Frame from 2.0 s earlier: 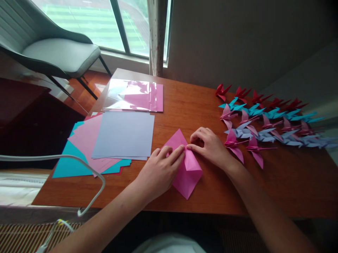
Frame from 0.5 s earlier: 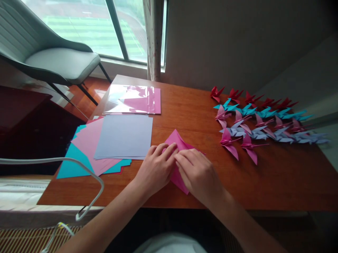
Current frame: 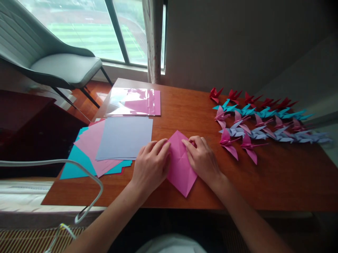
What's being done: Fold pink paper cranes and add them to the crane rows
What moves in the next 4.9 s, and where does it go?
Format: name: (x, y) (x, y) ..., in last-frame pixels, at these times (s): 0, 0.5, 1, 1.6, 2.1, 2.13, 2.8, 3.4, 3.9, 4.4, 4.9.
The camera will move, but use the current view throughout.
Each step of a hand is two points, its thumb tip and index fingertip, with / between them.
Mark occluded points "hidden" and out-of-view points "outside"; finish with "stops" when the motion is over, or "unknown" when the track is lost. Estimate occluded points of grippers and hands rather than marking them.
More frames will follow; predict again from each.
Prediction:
left hand: (168, 154)/(171, 144) (167, 146)/(164, 135) (167, 149)/(162, 150) (178, 163)/(175, 145) (188, 178)/(181, 149) (189, 179)/(182, 150) (191, 179)/(182, 152) (192, 180)/(183, 151) stops
right hand: (187, 148)/(182, 141) (184, 151)/(182, 140) (181, 152)/(183, 140) (182, 152)/(181, 140) (184, 150)/(180, 140) (184, 150)/(180, 140) (183, 150)/(178, 138) (182, 148)/(179, 135) (182, 149)/(178, 135) unknown

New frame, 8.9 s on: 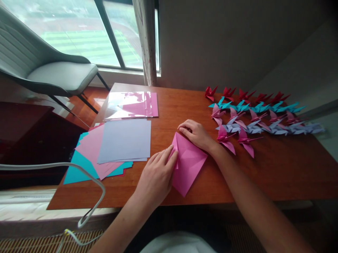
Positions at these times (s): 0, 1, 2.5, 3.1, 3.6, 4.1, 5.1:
left hand: (171, 166)/(178, 152) (172, 154)/(176, 145) (180, 157)/(174, 136) (179, 156)/(175, 136) (179, 156)/(175, 136) (179, 156)/(175, 136) (178, 165)/(181, 154)
right hand: (180, 129)/(178, 131) (194, 146)/(194, 149) (196, 162)/(189, 151) (194, 168)/(183, 161) stops

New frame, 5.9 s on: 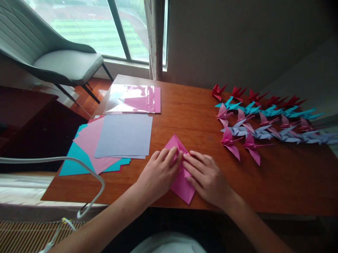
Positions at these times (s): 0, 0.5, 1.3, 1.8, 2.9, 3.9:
right hand: (189, 177)/(182, 164) (180, 140)/(178, 134) (178, 132)/(179, 132) (181, 136)/(182, 136) (178, 137)/(183, 135) (187, 151)/(192, 147)

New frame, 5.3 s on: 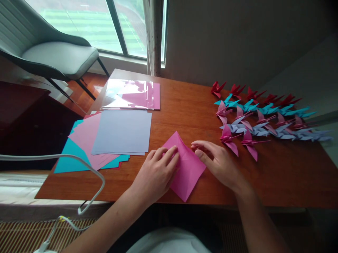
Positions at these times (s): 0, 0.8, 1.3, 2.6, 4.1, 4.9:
left hand: (174, 167)/(181, 154) (176, 166)/(183, 152) (175, 166)/(183, 153) (164, 161)/(165, 148) (168, 161)/(171, 142) (187, 175)/(184, 149)
right hand: (195, 151)/(192, 145) (190, 147)/(188, 148) (184, 143)/(188, 142) (200, 148)/(198, 141) (183, 156)/(185, 143) (185, 151)/(179, 137)

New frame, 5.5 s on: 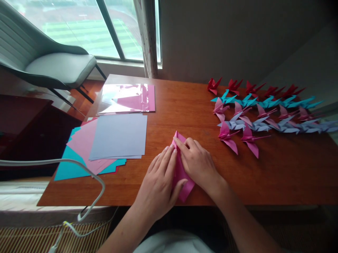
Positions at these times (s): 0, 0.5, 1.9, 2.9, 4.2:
right hand: (182, 152)/(174, 138) (183, 152)/(179, 141) (180, 151)/(175, 136) (178, 147)/(174, 134) (180, 140)/(179, 127)

